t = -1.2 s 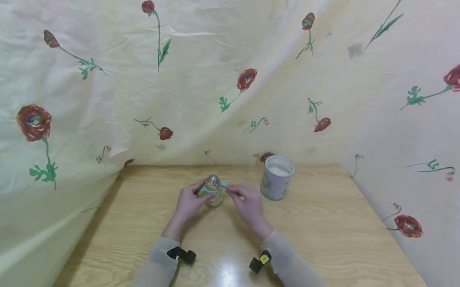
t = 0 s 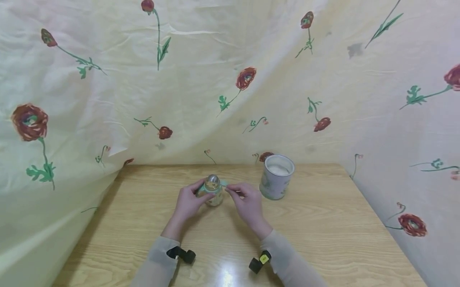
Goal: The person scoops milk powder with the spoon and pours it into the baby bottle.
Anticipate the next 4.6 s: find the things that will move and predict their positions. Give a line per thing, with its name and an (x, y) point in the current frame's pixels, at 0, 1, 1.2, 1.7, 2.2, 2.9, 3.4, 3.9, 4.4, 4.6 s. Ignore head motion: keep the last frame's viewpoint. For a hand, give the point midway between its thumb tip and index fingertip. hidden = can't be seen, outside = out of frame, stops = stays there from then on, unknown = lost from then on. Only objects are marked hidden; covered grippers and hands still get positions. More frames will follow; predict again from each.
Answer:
small metal measuring spoon: (220, 185) (223, 176) (232, 171) (264, 162) (280, 164) (273, 165) (272, 167) (275, 167) (281, 166) (285, 166)
left hand: (220, 186) (218, 179) (218, 175) (239, 172) (270, 172) (282, 168) stops
right hand: (235, 189) (242, 180) (252, 176) (284, 165) (295, 164) (283, 165) (279, 166) (283, 163) (299, 164) (303, 167)

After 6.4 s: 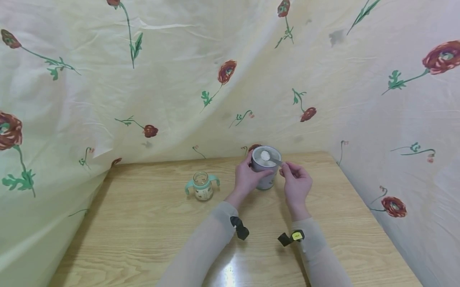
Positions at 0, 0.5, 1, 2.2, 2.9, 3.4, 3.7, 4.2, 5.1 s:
small metal measuring spoon: (272, 159) (273, 160) (273, 160) (270, 157) (258, 160) (241, 161) (227, 165) (215, 172) (210, 172)
left hand: (270, 159) (269, 159) (267, 160) (244, 161) (213, 168) (202, 173) (200, 176) (201, 181) (201, 179)
right hand: (292, 164) (292, 163) (293, 162) (291, 161) (281, 163) (262, 164) (249, 167) (238, 172) (230, 172)

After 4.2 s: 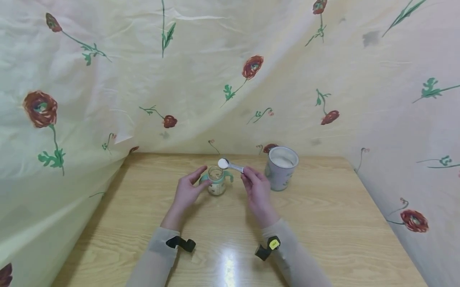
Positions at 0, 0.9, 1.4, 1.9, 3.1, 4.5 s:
small metal measuring spoon: (231, 166) (226, 166) (225, 165) (223, 168) stops
right hand: (253, 168) (245, 167) (242, 168) (239, 169) (235, 175) (236, 175)

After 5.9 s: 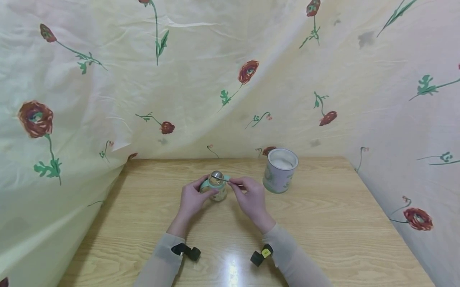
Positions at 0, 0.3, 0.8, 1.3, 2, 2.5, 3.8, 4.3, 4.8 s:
small metal measuring spoon: (224, 179) (224, 179) (224, 178) (226, 174) (239, 167) (262, 159) (289, 159) (279, 160) (278, 163)
right hand: (238, 183) (237, 183) (239, 180) (245, 175) (260, 168) (282, 160) (299, 161) (288, 164) (285, 163)

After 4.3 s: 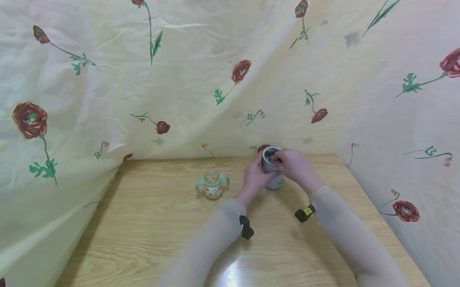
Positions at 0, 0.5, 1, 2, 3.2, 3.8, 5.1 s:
small metal measuring spoon: (272, 157) (271, 161) (271, 160) (278, 160) (284, 160) stops
right hand: (281, 162) (278, 161) (278, 160) (288, 156) (303, 161) stops

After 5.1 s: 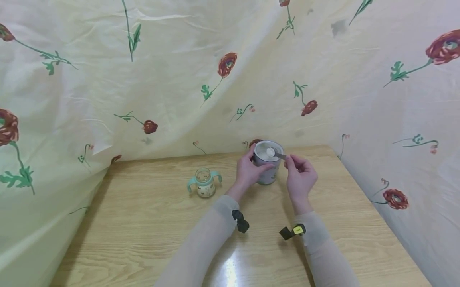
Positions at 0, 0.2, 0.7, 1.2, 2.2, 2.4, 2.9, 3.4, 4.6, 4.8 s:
small metal measuring spoon: (277, 155) (277, 154) (277, 154) (277, 156) (271, 154) (269, 153) (262, 151) (248, 153) (214, 164) (213, 165)
left hand: (272, 153) (272, 154) (272, 154) (270, 154) (256, 150) (249, 149) (225, 154) (204, 164) (208, 176) (209, 177)
right hand: (297, 156) (297, 156) (298, 156) (298, 156) (292, 154) (291, 153) (283, 152) (270, 153) (236, 162) (234, 164)

